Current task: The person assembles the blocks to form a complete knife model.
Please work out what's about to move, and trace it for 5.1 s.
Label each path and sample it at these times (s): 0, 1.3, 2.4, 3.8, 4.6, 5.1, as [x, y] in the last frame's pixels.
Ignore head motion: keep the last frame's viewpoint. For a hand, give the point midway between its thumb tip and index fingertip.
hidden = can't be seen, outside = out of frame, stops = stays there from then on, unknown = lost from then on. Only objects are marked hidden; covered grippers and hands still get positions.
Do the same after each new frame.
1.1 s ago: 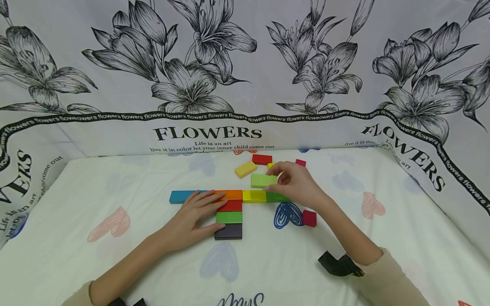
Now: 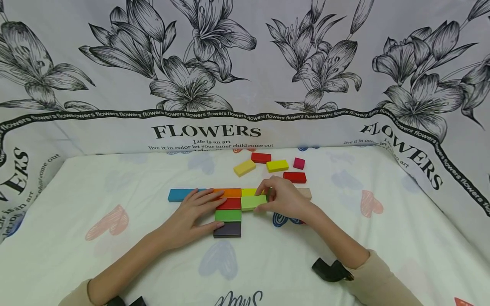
right hand: [251, 204] [251, 207] [251, 204] [288, 169] [291, 178] [291, 176]

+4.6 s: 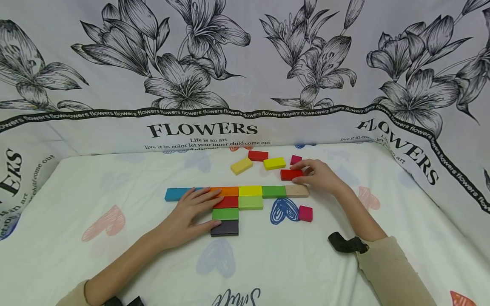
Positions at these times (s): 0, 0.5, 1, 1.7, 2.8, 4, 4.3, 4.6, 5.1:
red rectangular block: [292, 174] [292, 172] [288, 172] [277, 177] [257, 204] [253, 213] stops
right hand: [288, 175] [288, 173] [285, 173] [274, 178] [251, 207] [248, 217] stops

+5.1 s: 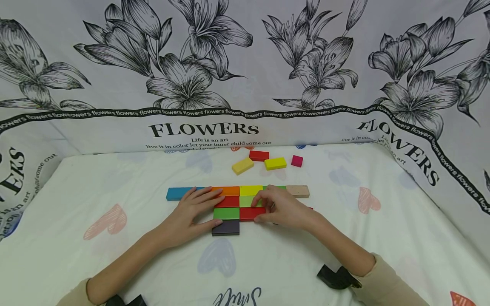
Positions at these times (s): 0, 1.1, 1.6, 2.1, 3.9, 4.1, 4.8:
bright yellow rectangular block: [276, 163] [276, 163] [276, 163] [276, 163] [272, 162] [271, 165] [269, 174]
right hand: [249, 215] [264, 179] [270, 160] [269, 154] [265, 163] [264, 166] [264, 176]

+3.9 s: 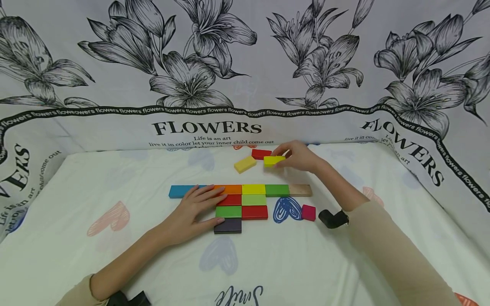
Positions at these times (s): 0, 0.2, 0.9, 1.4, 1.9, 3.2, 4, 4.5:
bright yellow rectangular block: [275, 161] [274, 164] [272, 174] [270, 184] [263, 201] [256, 224] stops
right hand: [268, 162] [266, 165] [267, 175] [263, 186] [257, 202] [248, 226] stops

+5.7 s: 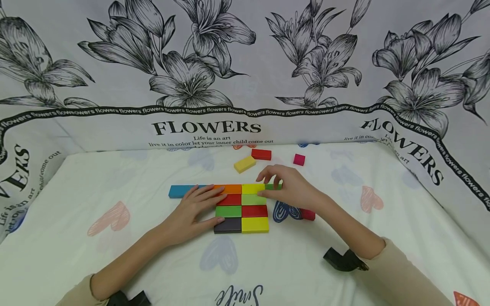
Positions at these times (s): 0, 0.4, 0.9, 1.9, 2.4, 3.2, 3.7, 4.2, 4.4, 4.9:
red rectangular block: [261, 154] [261, 154] [261, 154] [261, 154] [261, 154] [264, 152] [267, 155] [269, 159] [271, 163] [274, 173]
right hand: [254, 190] [254, 172] [254, 157] [253, 148] [251, 153] [254, 153] [258, 155] [261, 159] [262, 163] [265, 174]

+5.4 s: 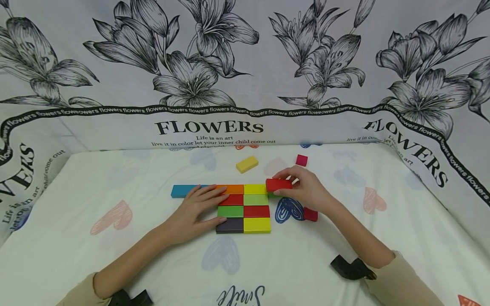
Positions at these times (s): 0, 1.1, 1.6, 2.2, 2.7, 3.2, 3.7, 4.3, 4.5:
red rectangular block: [279, 184] [281, 197] [281, 199] stops
right hand: [270, 185] [273, 198] [272, 200] [272, 201] [272, 201] [272, 201] [272, 201] [272, 197] [270, 191]

